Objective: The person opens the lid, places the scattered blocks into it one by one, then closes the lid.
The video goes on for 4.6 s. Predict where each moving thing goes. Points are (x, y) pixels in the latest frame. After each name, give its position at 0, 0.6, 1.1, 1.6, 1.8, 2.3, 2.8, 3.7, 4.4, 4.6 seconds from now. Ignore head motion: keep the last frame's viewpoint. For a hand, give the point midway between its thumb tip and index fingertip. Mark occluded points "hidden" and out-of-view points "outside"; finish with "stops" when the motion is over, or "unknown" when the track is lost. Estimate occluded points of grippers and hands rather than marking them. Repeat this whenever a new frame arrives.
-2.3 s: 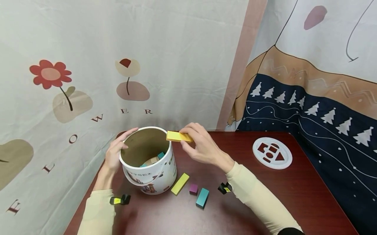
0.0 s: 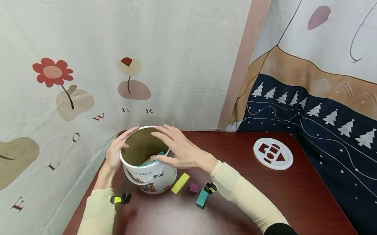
purple cube block: (194, 188) (194, 188) (194, 188) (194, 188) (194, 188) (194, 188) (193, 189) (194, 182) (186, 157) (182, 151)
right hand: (149, 146) (168, 150) (182, 162) (184, 181) (185, 186) (186, 190) (186, 189) (187, 182) (181, 157) (178, 151)

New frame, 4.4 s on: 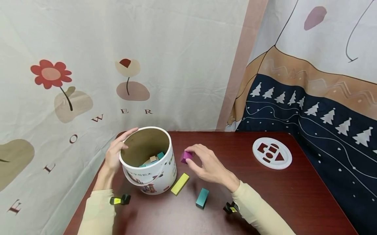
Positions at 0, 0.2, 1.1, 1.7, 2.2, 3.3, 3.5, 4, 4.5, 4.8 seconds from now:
purple cube block: (186, 157) (182, 151) (154, 138) (151, 139) hidden hidden hidden hidden hidden hidden
right hand: (181, 157) (177, 151) (149, 139) (144, 139) (142, 138) (153, 146) (164, 151) (180, 167) (188, 185) (191, 191)

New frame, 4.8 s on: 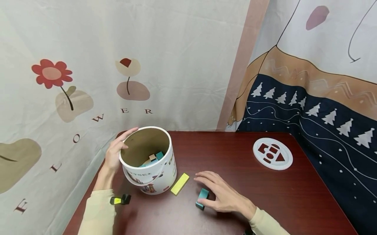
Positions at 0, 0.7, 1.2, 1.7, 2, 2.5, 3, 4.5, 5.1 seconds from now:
teal rectangular block: (202, 198) (202, 198) (202, 200) (202, 200) (202, 200) (202, 186) (192, 161) (150, 144) hidden
right hand: (191, 192) (194, 202) (195, 202) (196, 203) (196, 202) (195, 189) (185, 164) (142, 145) (139, 143)

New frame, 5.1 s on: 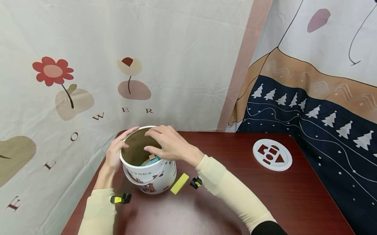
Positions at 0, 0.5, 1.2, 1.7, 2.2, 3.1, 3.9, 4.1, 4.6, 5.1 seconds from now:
right hand: (140, 142) (137, 144) (142, 144) (160, 149) (178, 163) (176, 181) (175, 188) (176, 189) (178, 190) (183, 187)

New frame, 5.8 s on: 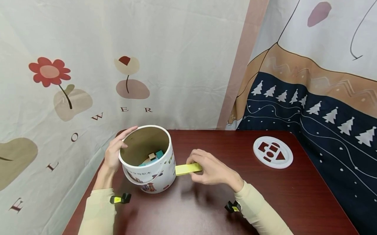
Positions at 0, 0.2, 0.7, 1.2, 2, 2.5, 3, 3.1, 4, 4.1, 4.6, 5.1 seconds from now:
lime-yellow flat rectangular block: (188, 168) (188, 163) (183, 150) (172, 139) (150, 138) (146, 143) hidden hidden hidden hidden hidden hidden
right hand: (185, 172) (185, 166) (180, 153) (168, 142) (147, 140) (143, 144) (139, 143) (139, 142) (138, 140) (140, 139) (172, 139) (204, 147)

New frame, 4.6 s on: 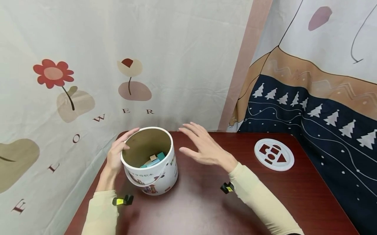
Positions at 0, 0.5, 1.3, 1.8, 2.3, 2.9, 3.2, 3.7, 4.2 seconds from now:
white round lid with shape cutouts: (274, 155) (274, 155) (274, 155) (274, 155) (273, 155) (273, 155) (263, 147) (229, 133) (195, 130)
right hand: (174, 140) (206, 149) (248, 160) (260, 164) (262, 166) (261, 164) (253, 158) (224, 148) (194, 147)

